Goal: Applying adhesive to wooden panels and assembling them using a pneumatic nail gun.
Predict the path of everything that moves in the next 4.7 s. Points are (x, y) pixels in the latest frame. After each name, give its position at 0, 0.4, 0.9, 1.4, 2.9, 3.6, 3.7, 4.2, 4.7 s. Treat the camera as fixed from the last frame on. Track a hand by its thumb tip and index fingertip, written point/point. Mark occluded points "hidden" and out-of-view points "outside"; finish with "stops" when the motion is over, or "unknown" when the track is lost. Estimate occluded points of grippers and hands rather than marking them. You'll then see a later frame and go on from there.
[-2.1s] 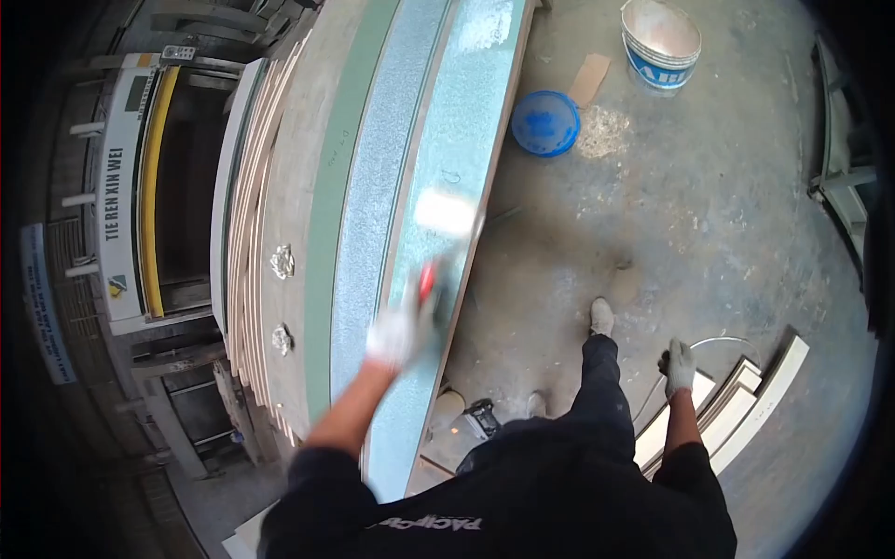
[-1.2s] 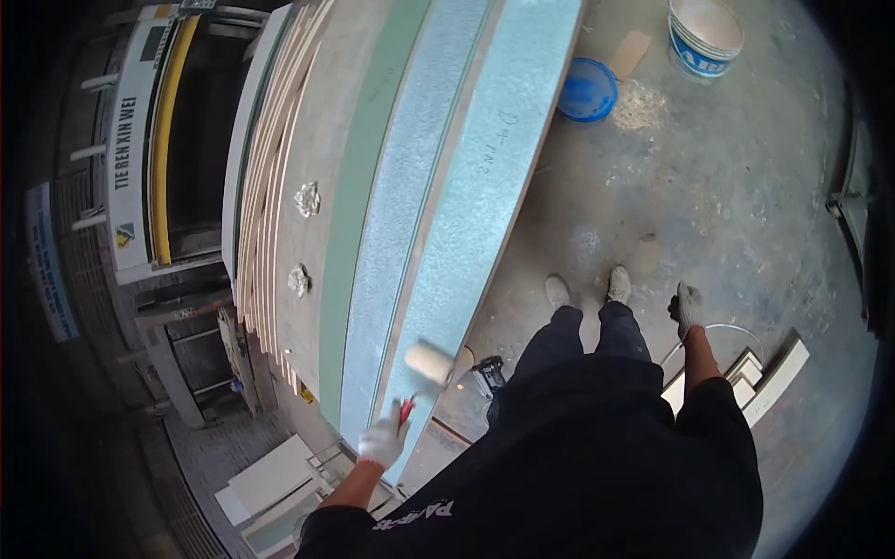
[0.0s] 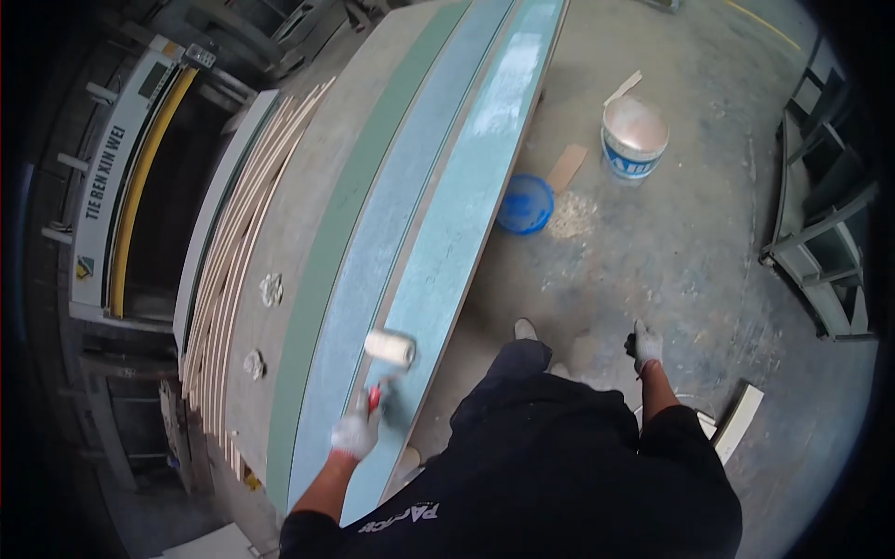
white paint roller with red handle: (390, 348) (513, 80) (534, 40) (465, 187) (504, 99) outside outside (493, 85) outside
left hand: (378, 412)/(363, 390) (496, 113)/(485, 109) (524, 64)/(511, 62) (443, 239)/(428, 219) (496, 106)/(476, 105) outside (519, 4)/(505, 2) (489, 96)/(470, 94) outside
right hand: (639, 317)/(636, 323) (676, 353)/(669, 356) (679, 286)/(672, 298) (690, 172)/(689, 184) (706, 122)/(706, 131) (701, 170)/(700, 179) (692, 164)/(692, 173) (677, 90)/(678, 100) (701, 146)/(700, 159)

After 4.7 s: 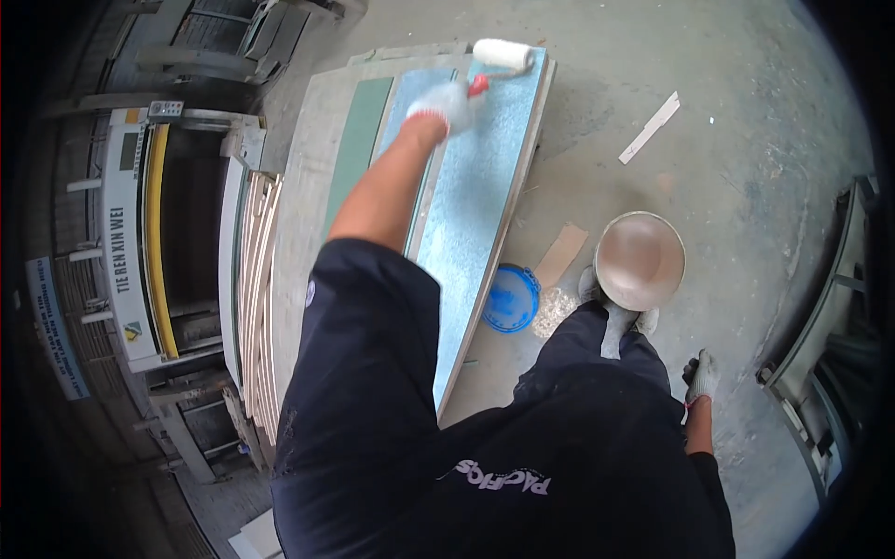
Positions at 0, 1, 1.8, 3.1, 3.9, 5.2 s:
white paint roller with red handle: (502, 55) (521, 36) (489, 56) (545, 0) (471, 92) (498, 166)
left hand: (477, 101)/(461, 98) (496, 83)/(480, 79) (420, 68)/(430, 50) (483, 44)/(483, 23) (441, 154)/(429, 147) (469, 239)/(456, 212)
right hand: (707, 345)/(701, 350) (710, 340)/(704, 346) (689, 337)/(681, 343) (687, 328)/(680, 335) (697, 320)/(691, 327) (691, 324)/(684, 332)

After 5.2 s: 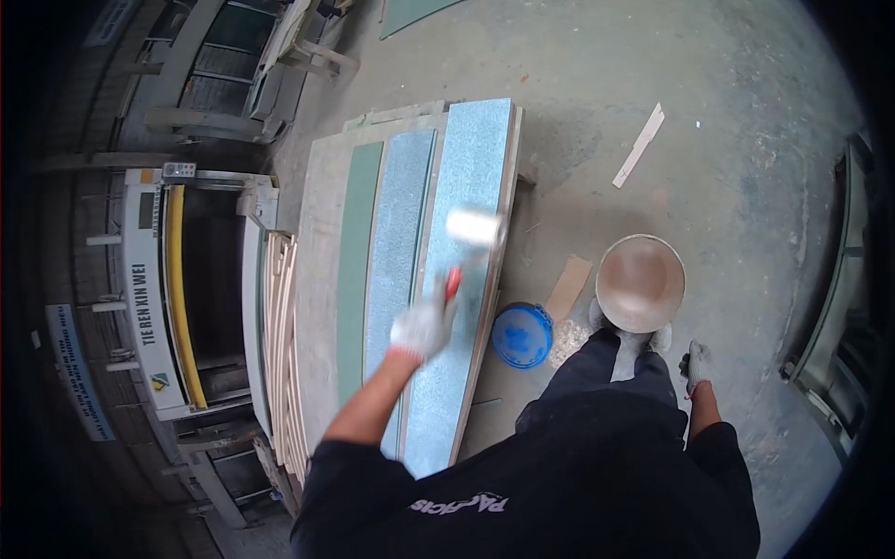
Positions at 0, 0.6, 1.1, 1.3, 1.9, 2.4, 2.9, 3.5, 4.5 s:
white paint roller with red handle: (474, 226) (485, 71) (445, 417) (418, 454) (456, 74) (419, 444) (422, 335) (431, 463) (505, 81)
left hand: (455, 297)/(442, 274) (479, 121)/(468, 124) (425, 471)/(412, 449) (406, 497)/(394, 479) (451, 118)/(440, 116) (407, 491)/(396, 472) (417, 391)/(405, 370) (421, 507)/(408, 489) (495, 138)/(484, 131)
right hand: (696, 336)/(691, 345) (714, 362)/(709, 367) (704, 325)/(702, 331) (705, 313)/(702, 318) (708, 372)/(701, 380) (682, 339)/(682, 343) (692, 404)/(687, 412) (645, 409)/(645, 409) (690, 368)/(686, 374)

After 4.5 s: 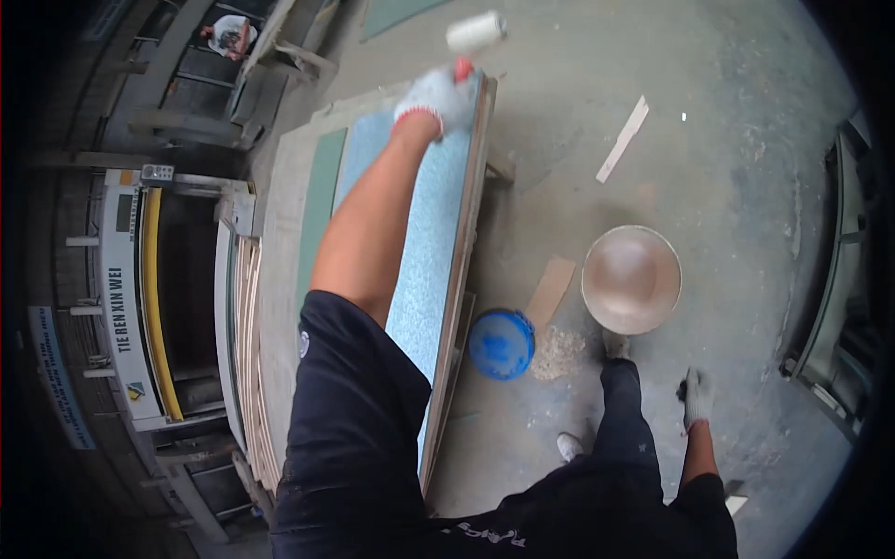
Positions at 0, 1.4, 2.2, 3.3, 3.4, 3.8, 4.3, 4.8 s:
white paint roller with red handle: (475, 34) (378, 327) (378, 488) outside outside (399, 501) (394, 511) outside
left hand: (463, 93)/(453, 91) (370, 395)/(355, 371) (381, 528)/(365, 510) outside outside (393, 523)/(382, 506) (393, 522)/(385, 508) outside
right hand: (693, 367)/(688, 374) (667, 363)/(669, 368) (653, 463)/(655, 469) (554, 507)/(561, 503) (550, 515)/(556, 511) (608, 530)/(606, 532) (580, 533)/(580, 534) (519, 542)/(522, 543)

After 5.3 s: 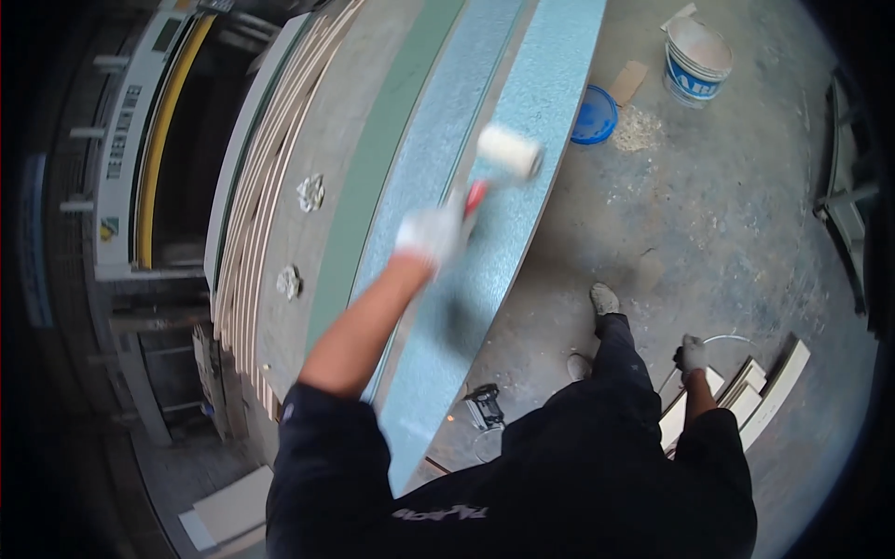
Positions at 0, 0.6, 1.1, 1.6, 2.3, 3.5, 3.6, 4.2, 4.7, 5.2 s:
white paint roller with red handle: (509, 151) (456, 232) (385, 481) (502, 105) (368, 461) (382, 502) (370, 531) (393, 469) (363, 532) (373, 516)
left hand: (471, 218)/(455, 192) (432, 309)/(419, 281) (373, 525)/(359, 506) (482, 147)/(471, 148) (363, 503)/(351, 485) (372, 534)/(362, 520) (361, 555)/(353, 542) (375, 487)/(368, 474) (369, 558)/(356, 547) (402, 544)/(390, 538)
right hand: (684, 331)/(681, 335) (648, 335)/(646, 338) (610, 392)/(608, 394) (653, 402)/(648, 414) (589, 415)/(590, 419) (561, 457)/(561, 455) (549, 459)/(552, 456) (572, 482)/(572, 488) (537, 459)/(543, 465) (541, 432)/(548, 436)

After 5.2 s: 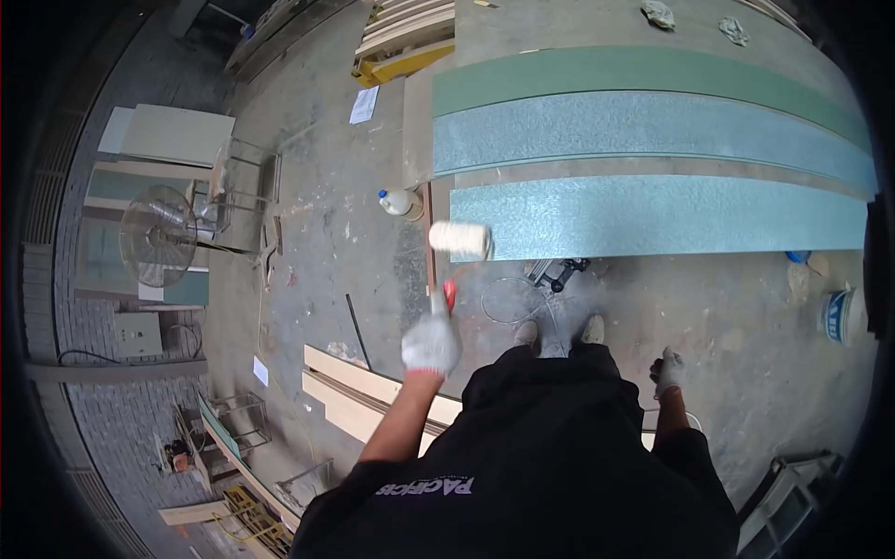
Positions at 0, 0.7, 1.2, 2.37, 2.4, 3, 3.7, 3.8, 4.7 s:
white paint roller with red handle: (460, 239) (460, 232) (457, 225) (677, 244) (680, 245) (456, 207) (849, 204) (842, 210) (865, 222)
left hand: (449, 313)/(434, 289) (450, 311)/(436, 289) (397, 264)/(401, 233) (598, 245)/(612, 217) (595, 248)/(610, 220) (382, 237)/(391, 205) (831, 202)/(825, 187) (820, 202)/(815, 186) (853, 220)/(849, 203)
right hand: (668, 343)/(664, 353) (666, 328)/(665, 337) (671, 350)/(665, 359) (615, 384)/(608, 384) (613, 386)/(606, 387) (634, 379)/(627, 379) (698, 427)/(689, 428) (712, 421)/(704, 423) (758, 421)/(753, 419)

